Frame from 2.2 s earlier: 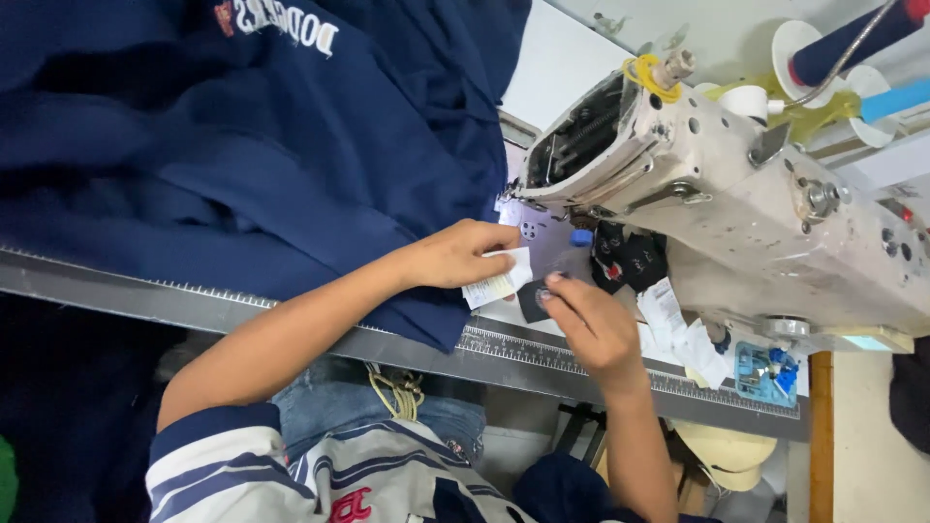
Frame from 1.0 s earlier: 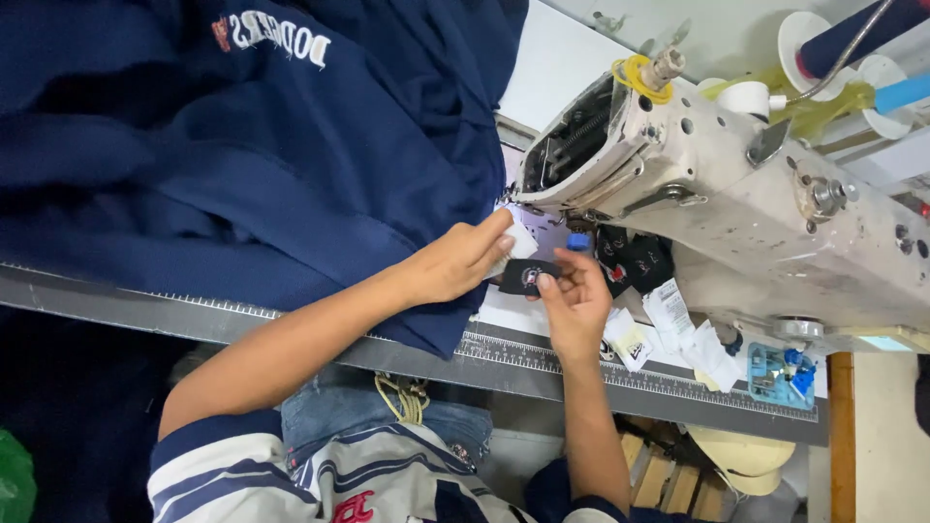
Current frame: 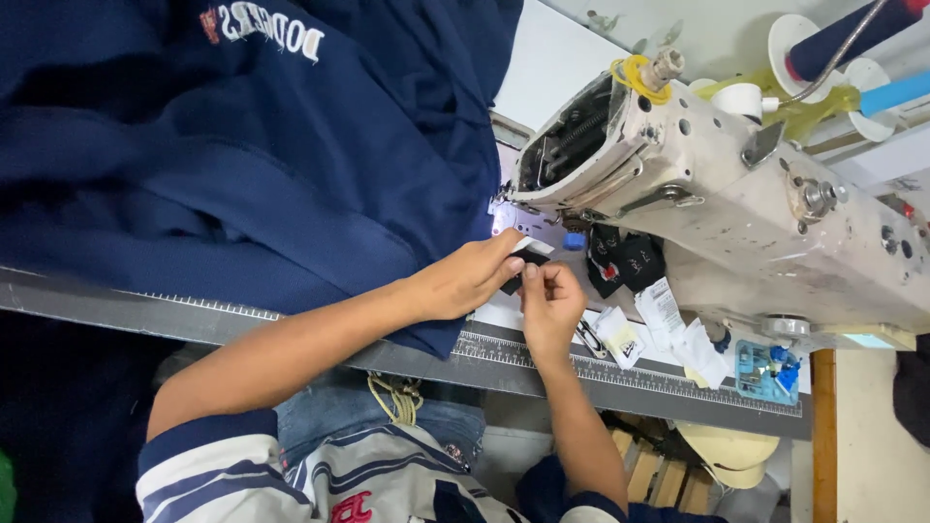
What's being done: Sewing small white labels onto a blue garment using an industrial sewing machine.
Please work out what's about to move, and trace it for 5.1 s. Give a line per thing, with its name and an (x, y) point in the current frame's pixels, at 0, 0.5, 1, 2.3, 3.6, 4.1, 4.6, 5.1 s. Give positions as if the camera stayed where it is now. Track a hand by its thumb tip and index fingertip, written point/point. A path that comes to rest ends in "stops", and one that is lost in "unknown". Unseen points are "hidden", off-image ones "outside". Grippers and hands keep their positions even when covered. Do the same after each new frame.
white printed care label: (526, 253) (516, 260) (512, 257) (501, 294) (514, 297) (514, 300) stops
black woven label with red logo: (523, 267) (519, 272) (507, 267) (502, 313) (510, 299) (513, 307) (506, 319) (506, 318)
left hand: (520, 259)/(518, 259) (512, 252)/(509, 278) (507, 247)/(499, 268) (517, 271)/(514, 273) (503, 298)/(494, 315) (502, 307)/(491, 321) (495, 315)/(481, 322) (496, 314)/(483, 322)
right hand: (534, 264)/(528, 282) (527, 265)/(527, 283) (510, 270)/(524, 283) (517, 310)/(532, 290) (515, 306)/(527, 290) (520, 308)/(528, 301) (510, 322)/(523, 325) (515, 318)/(517, 318)

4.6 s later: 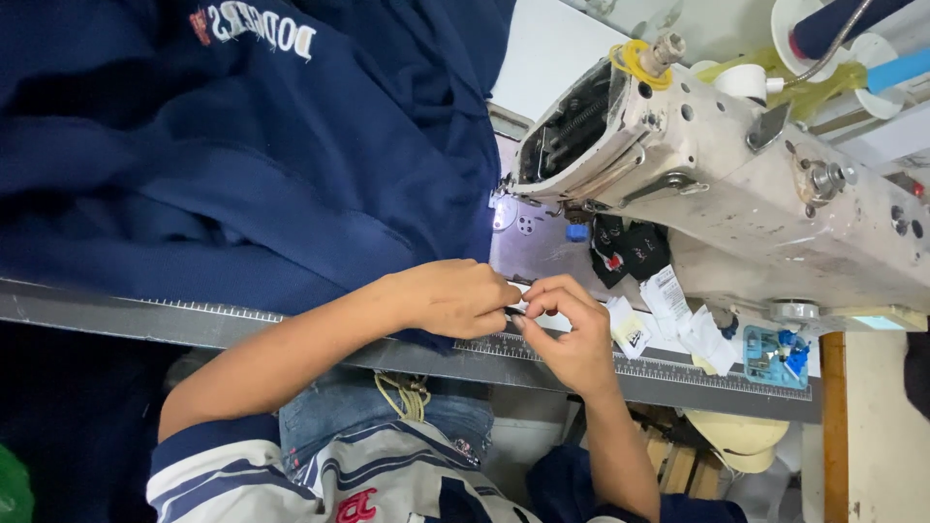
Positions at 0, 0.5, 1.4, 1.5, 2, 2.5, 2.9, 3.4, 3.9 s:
white printed care label: (517, 301) (517, 299) (524, 316) (522, 313) (526, 309) (563, 327) (579, 365) (591, 321) (581, 320)
black woven label with red logo: (513, 312) (513, 311) (522, 321) (522, 319) (527, 315) (559, 333) (573, 331) (589, 329) (585, 316)
white label with black logo: (629, 330) (629, 330) (629, 330) (631, 331) (637, 335) (619, 308) (610, 309) (698, 297) (657, 332)
white folded care label: hidden hidden hidden hidden (645, 339) (605, 321) (619, 317) (689, 286) (622, 271)
metal thread snips: hidden hidden hidden (592, 300) (538, 260) stops
left hand: (502, 309)/(488, 316) (502, 308)/(489, 316) (507, 317)/(501, 324) (510, 314)/(503, 322) (514, 304)/(508, 318) (562, 322)/(552, 326) (580, 359)/(582, 347) (586, 326)/(588, 319) (583, 312)/(580, 309)
right hand: (517, 315)/(530, 317) (522, 311)/(524, 311) (530, 322)/(562, 304) (590, 321)/(606, 307) (626, 317)/(631, 311) (644, 301)/(632, 290) (627, 309)/(631, 319) (696, 321)/(687, 336) (651, 332)/(652, 317)

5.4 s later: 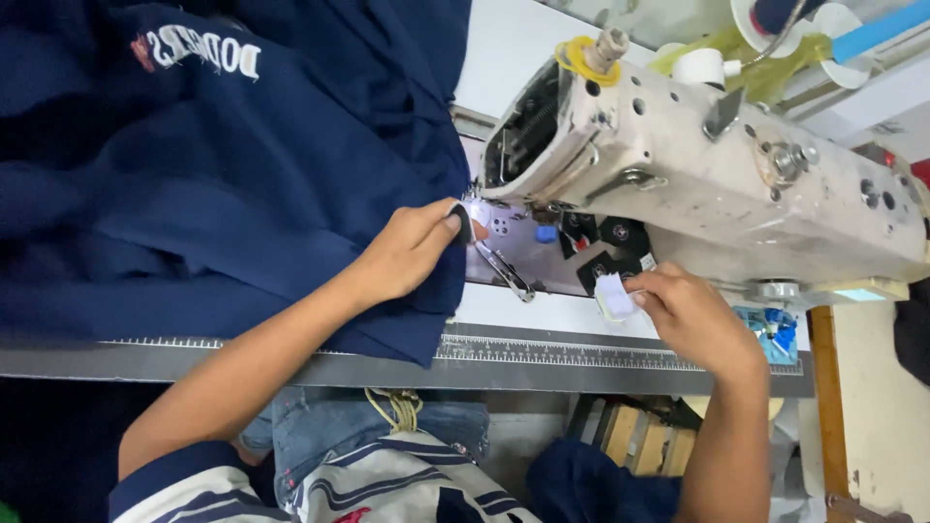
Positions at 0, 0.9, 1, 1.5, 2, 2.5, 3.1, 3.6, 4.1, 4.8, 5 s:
white printed care label: (464, 222) (473, 253) (475, 253) (490, 258) (482, 268) (479, 280) (481, 281) (482, 282) (476, 300) (478, 278) (472, 261)
black woven label with red logo: (459, 224) (468, 255) (469, 257) (481, 260) (481, 266) (480, 279) (488, 276) hidden hidden hidden hidden
white label with black logo: (616, 295) (717, 268) (713, 284) (472, 304) (466, 290) (477, 285) (479, 285) (480, 285) (475, 304) (476, 280) (471, 262)
white folded care label: (613, 304) (583, 309) stops
left hand: (454, 217)/(465, 236) (465, 251)/(450, 261) (466, 252)/(448, 264) (467, 253)/(491, 255) (476, 266)/(493, 271) (466, 289)/(497, 282) (456, 274)/(508, 268) (454, 284)/(508, 265) (458, 296)/(490, 305) (453, 270)/(474, 255) (464, 244)/(468, 233)
right hand: (636, 294)/(617, 289) (750, 280)/(756, 270) (727, 305)/(733, 287) (499, 301)/(504, 272) (483, 281)/(497, 261) (484, 273)/(487, 262) (501, 290)/(506, 284) (485, 300)/(500, 275) (488, 294)/(487, 283) (496, 272)/(498, 273) (489, 248)/(490, 253)

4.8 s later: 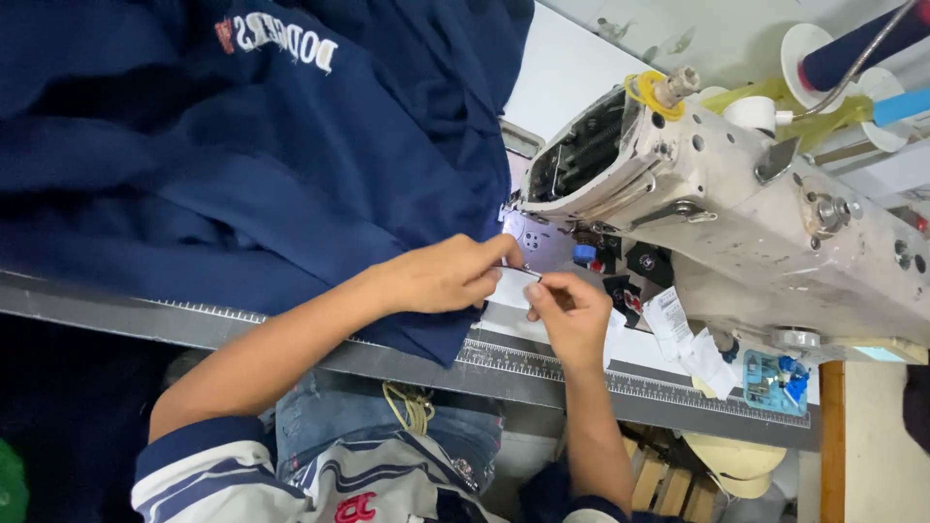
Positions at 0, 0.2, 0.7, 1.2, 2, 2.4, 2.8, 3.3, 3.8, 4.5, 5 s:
navy Dodgers sweatshirt: (269, 170) (269, 170) (266, 171) (277, 172) (281, 160) (286, 156) (289, 155) (293, 151) (280, 142) (274, 170) (264, 170)
white printed care label: (513, 288) (507, 270) (492, 237) (498, 232) (498, 231) (504, 228) (507, 227) (509, 218) (506, 203) (455, 243) (453, 266)
white label with black logo: (513, 289) (507, 272) (492, 239) (498, 233) (498, 233) (504, 230) (507, 229) (509, 219) (506, 205) (457, 240) (456, 262)
left hand: (493, 276)/(514, 265) (503, 253)/(508, 243) (486, 219)/(485, 219) (482, 211)/(481, 203) (481, 214)/(481, 210) (488, 222)/(480, 217) (478, 215)/(484, 223) (498, 194)/(493, 188) (494, 173)/(495, 173) (459, 224)/(463, 221) (464, 231)/(471, 219)
right hand: (530, 284)/(531, 285) (523, 260)/(524, 266) (515, 255)/(523, 239) (498, 270)/(494, 244) (494, 283)/(476, 255) (493, 277)/(475, 252) (493, 277)/(480, 251) (498, 269)/(490, 237) (499, 264)/(488, 235) (483, 289)/(483, 272) (489, 283)/(476, 271)

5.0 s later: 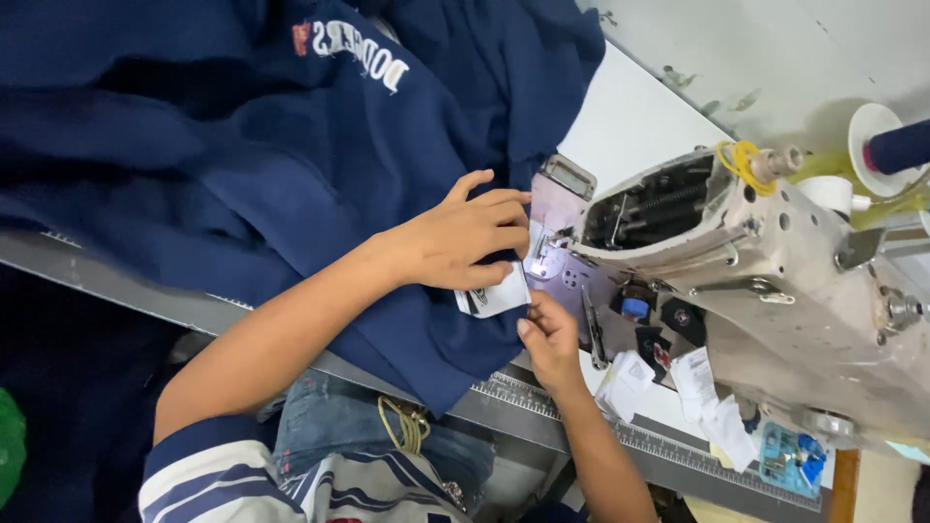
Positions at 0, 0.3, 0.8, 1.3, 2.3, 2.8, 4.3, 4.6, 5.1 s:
white printed care label: (490, 296) (482, 315) (478, 315) (474, 319) (469, 327) (485, 326) (493, 320) stops
white label with black logo: (494, 293) (489, 310) (483, 310) (506, 301) (504, 326) (493, 320) (567, 313) (585, 301) (583, 307)
left hand: (512, 266)/(519, 254) (509, 264)/(497, 266) (501, 289)/(507, 288) (536, 266)/(516, 266) (529, 254)/(482, 261) (512, 311)/(536, 242) (505, 318)/(504, 251) (490, 299)/(501, 255) (498, 319)/(502, 253)
right hand: (521, 317)/(509, 303) (524, 320)/(509, 308) (517, 324)/(525, 316) (513, 342)/(522, 334) (510, 339)/(508, 335) (530, 317)/(519, 324) (566, 323)/(557, 333) (582, 317)/(573, 329) (579, 314)/(575, 322)

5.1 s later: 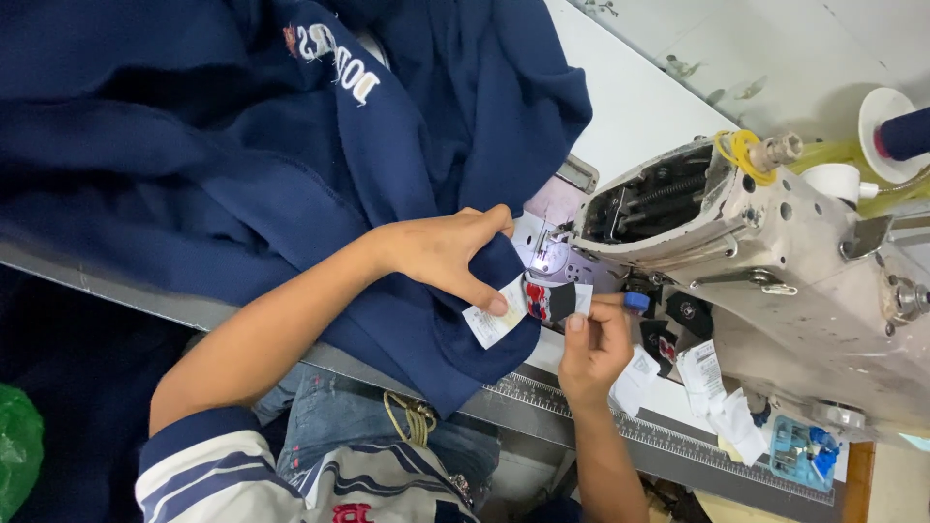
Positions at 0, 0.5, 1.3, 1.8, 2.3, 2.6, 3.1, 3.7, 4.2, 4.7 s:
white printed care label: (496, 312) (493, 313) (500, 309) (498, 306) (503, 320) (514, 312) (517, 304) stops
black woven label with red logo: (549, 301) (559, 286) (559, 286) (559, 286) (557, 295) (567, 301) stops
left hand: (497, 312)/(500, 247) (491, 311)/(506, 245) (496, 303)/(517, 244) (499, 294)/(512, 247) (491, 274)/(483, 240) (527, 335)/(503, 330) (521, 315)/(518, 314) (519, 316)/(516, 314) (521, 320)/(526, 305) (521, 316)/(523, 308)
right hand: (579, 307)/(575, 315) (502, 346)/(489, 350) (522, 316)/(527, 299) (523, 310)/(525, 296) (528, 309)/(524, 309) (535, 310)/(531, 311) (532, 314)/(533, 305) (544, 329)/(541, 321) (541, 320)/(536, 319) (537, 314)/(531, 323)

